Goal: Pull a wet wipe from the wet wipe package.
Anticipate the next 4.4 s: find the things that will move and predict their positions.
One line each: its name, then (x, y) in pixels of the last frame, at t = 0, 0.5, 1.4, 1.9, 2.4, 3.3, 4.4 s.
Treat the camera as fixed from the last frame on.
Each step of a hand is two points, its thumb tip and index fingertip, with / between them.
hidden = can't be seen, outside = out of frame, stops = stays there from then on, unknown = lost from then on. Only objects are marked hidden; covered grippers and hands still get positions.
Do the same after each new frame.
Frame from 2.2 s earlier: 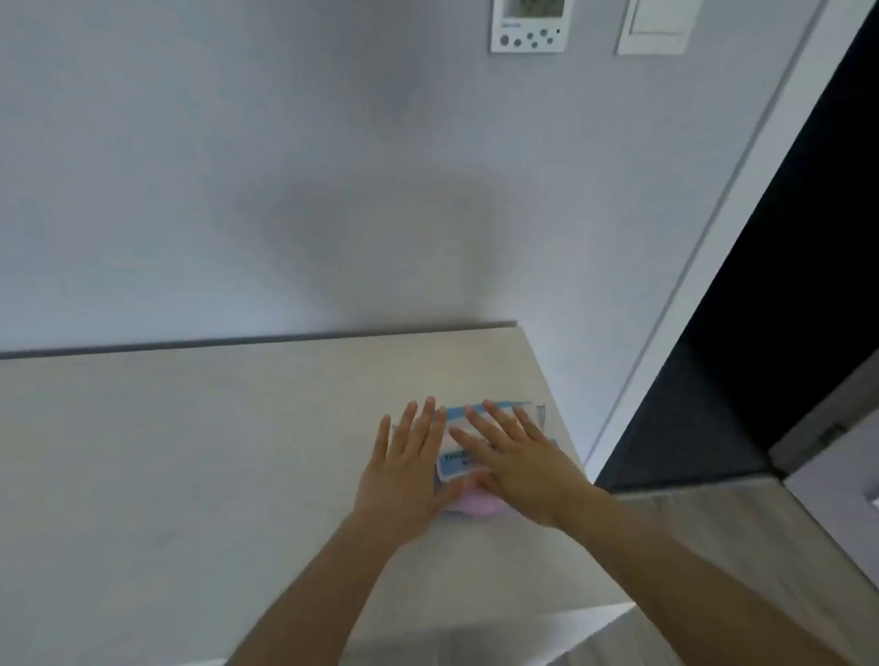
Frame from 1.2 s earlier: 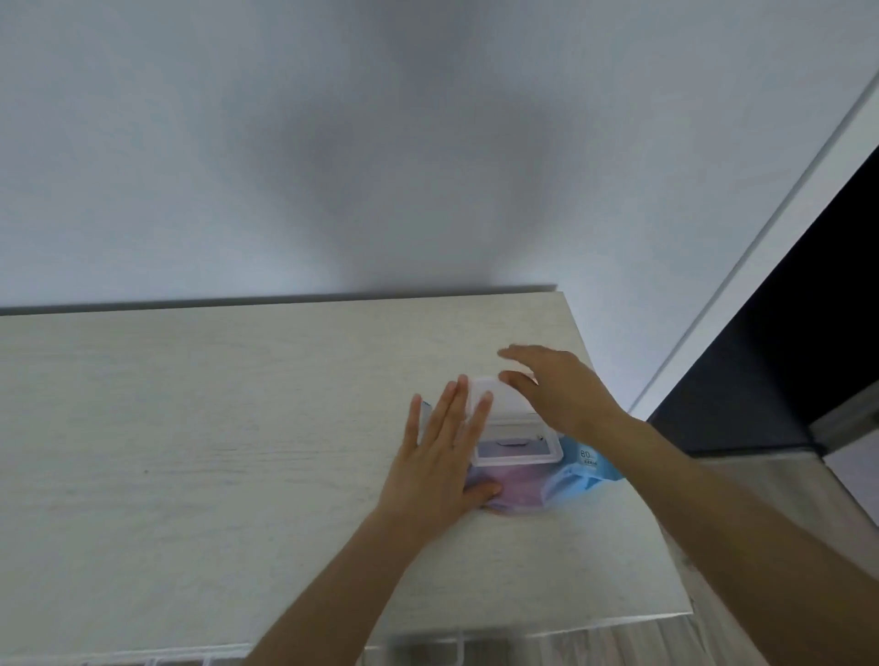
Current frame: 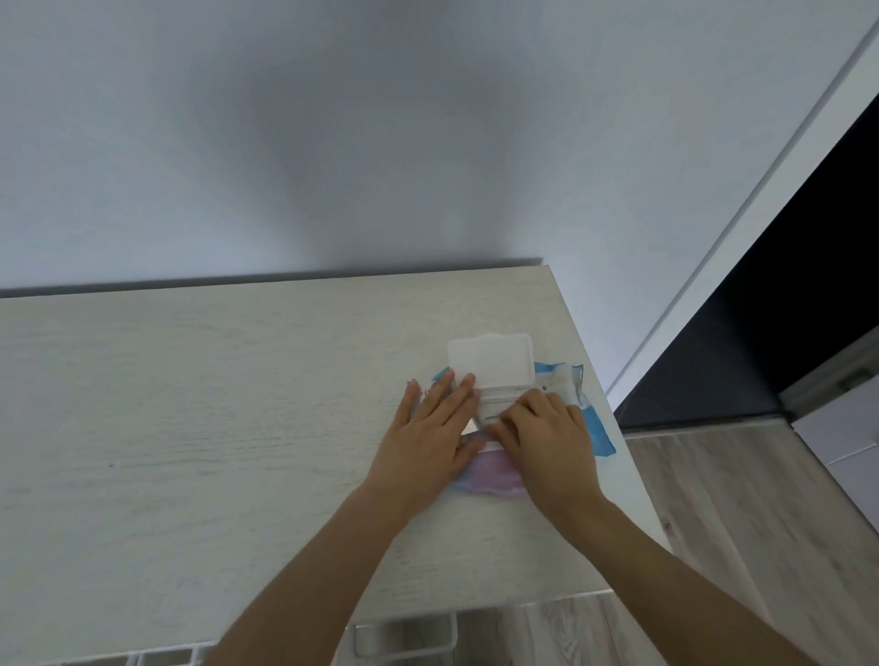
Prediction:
white wet wipe: hidden hidden hidden (500, 409) (488, 418) (548, 366) (572, 402)
left hand: (478, 434)/(467, 408) (478, 433)/(470, 404) (475, 439)/(468, 416) (488, 434)/(481, 392) (483, 435)/(469, 421) (495, 452)/(467, 386) (519, 475)/(489, 454)
right hand: (493, 464)/(508, 442) (487, 460)/(500, 439) (480, 403)/(488, 403) (490, 389)/(490, 374) (495, 480)/(504, 446) (526, 323)/(525, 319) (560, 362)/(557, 360)

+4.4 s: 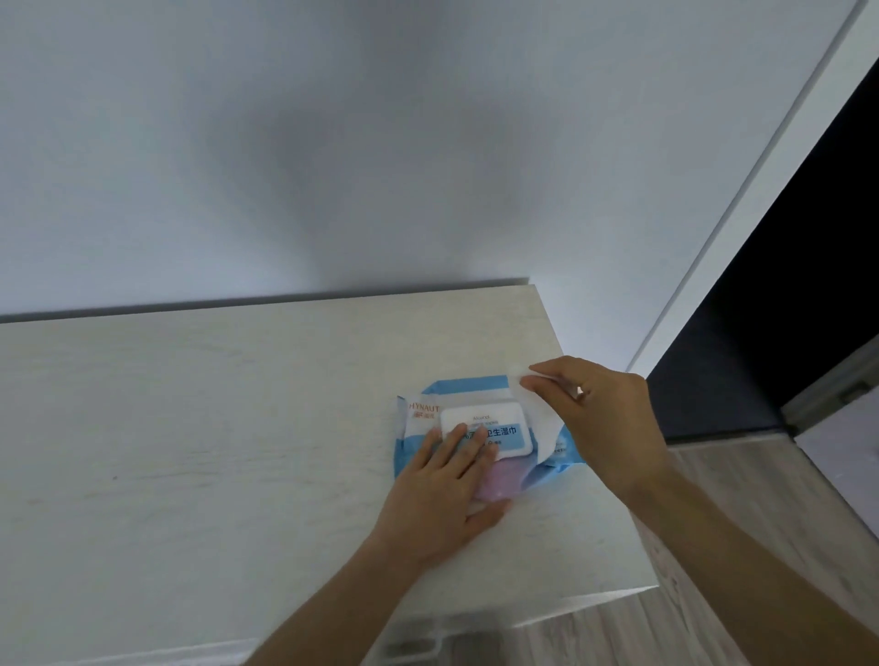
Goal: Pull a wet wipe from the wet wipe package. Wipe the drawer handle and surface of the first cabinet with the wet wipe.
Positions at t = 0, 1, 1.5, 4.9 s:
white wet wipe: (543, 412) outside outside outside
left hand: (499, 484)/(474, 466) outside/(268, 593) (269, 665)/(264, 582) outside/(266, 575)
right hand: (530, 375)/(529, 373) outside outside outside/(370, 656)

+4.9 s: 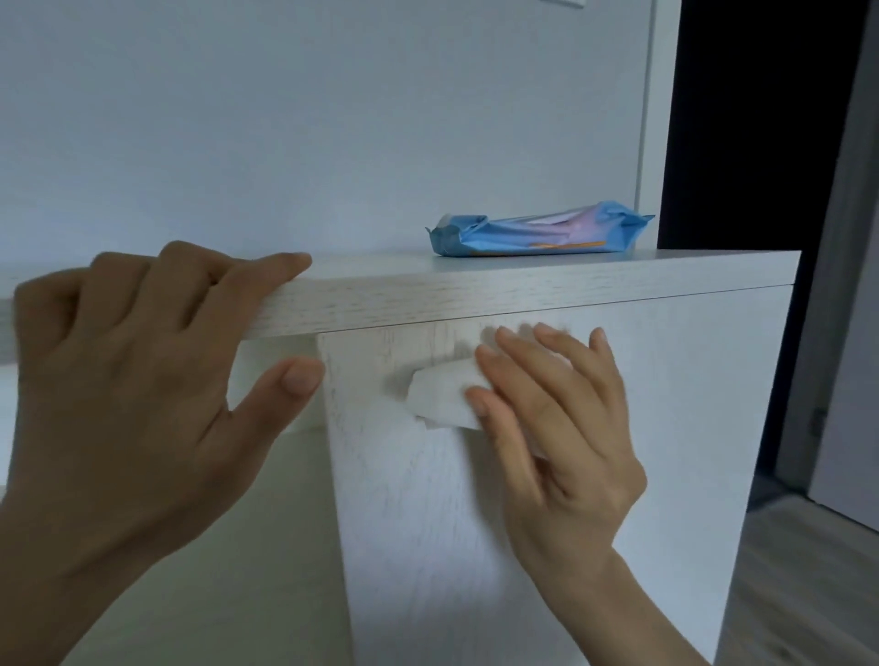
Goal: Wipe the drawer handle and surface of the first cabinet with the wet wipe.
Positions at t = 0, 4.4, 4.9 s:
left hand: (329, 321)/(295, 272) (311, 319)/(279, 273) (300, 327)/(285, 271)

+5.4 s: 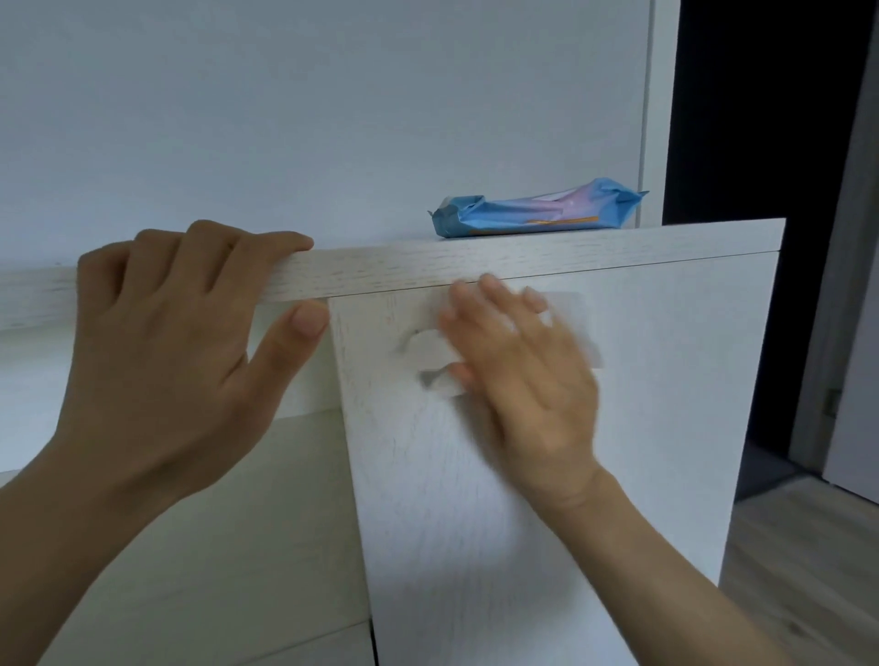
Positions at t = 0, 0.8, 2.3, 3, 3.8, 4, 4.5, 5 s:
white wet wipe: (511, 336) (454, 348) (521, 331) (475, 340) (513, 333) (480, 345) (503, 337) (543, 311)
right hand: (463, 333)/(453, 278) (454, 340)/(464, 298) (496, 331)/(506, 292) (468, 337)/(484, 294) (486, 337)/(522, 283) (464, 339)/(486, 291) (431, 350)/(457, 298) (407, 343)/(418, 304)

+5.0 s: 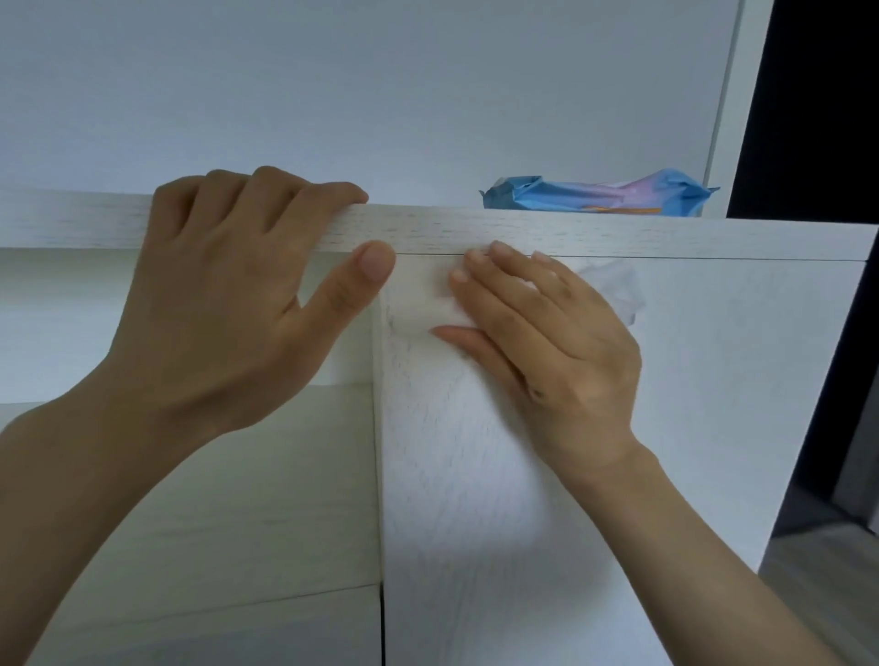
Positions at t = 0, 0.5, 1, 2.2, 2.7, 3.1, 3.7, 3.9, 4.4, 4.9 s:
white wet wipe: (600, 288) (520, 306) (464, 322) (463, 313) (204, 465) outside outside outside outside outside
right hand: (453, 308)/(469, 270) (493, 299)/(514, 258) (418, 323)/(441, 272) (481, 312)/(492, 267) unknown

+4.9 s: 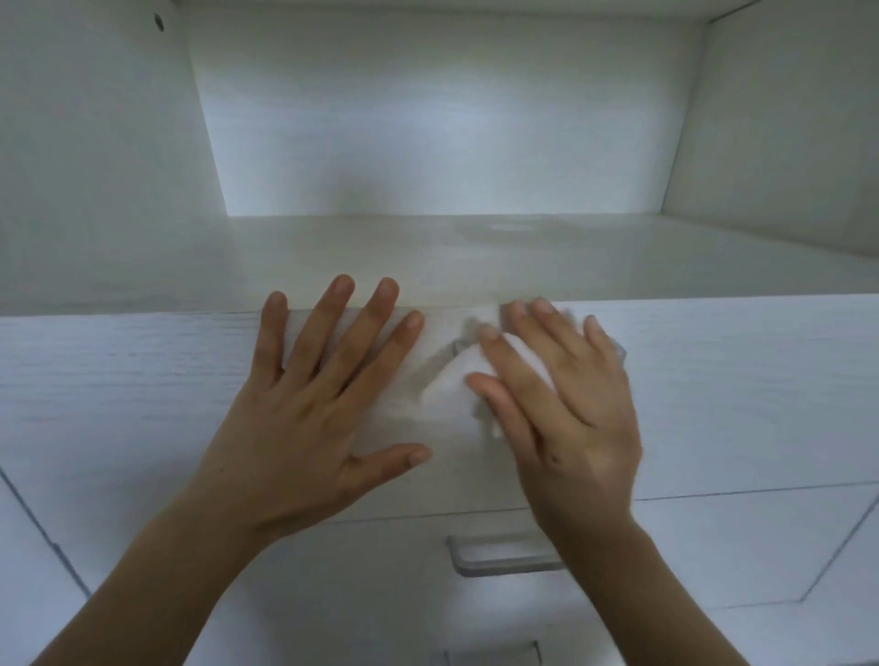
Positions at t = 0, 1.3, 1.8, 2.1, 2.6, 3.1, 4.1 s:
white wet wipe: (488, 373) (458, 370) (523, 363) (522, 366) (451, 355) (496, 362) (520, 373)
right hand: (487, 363)/(499, 323) (474, 348)/(488, 311) (535, 342)/(544, 303) (537, 389)/(541, 312) (486, 359)/(472, 316) (492, 389)/(498, 309) (554, 343)/(551, 306)

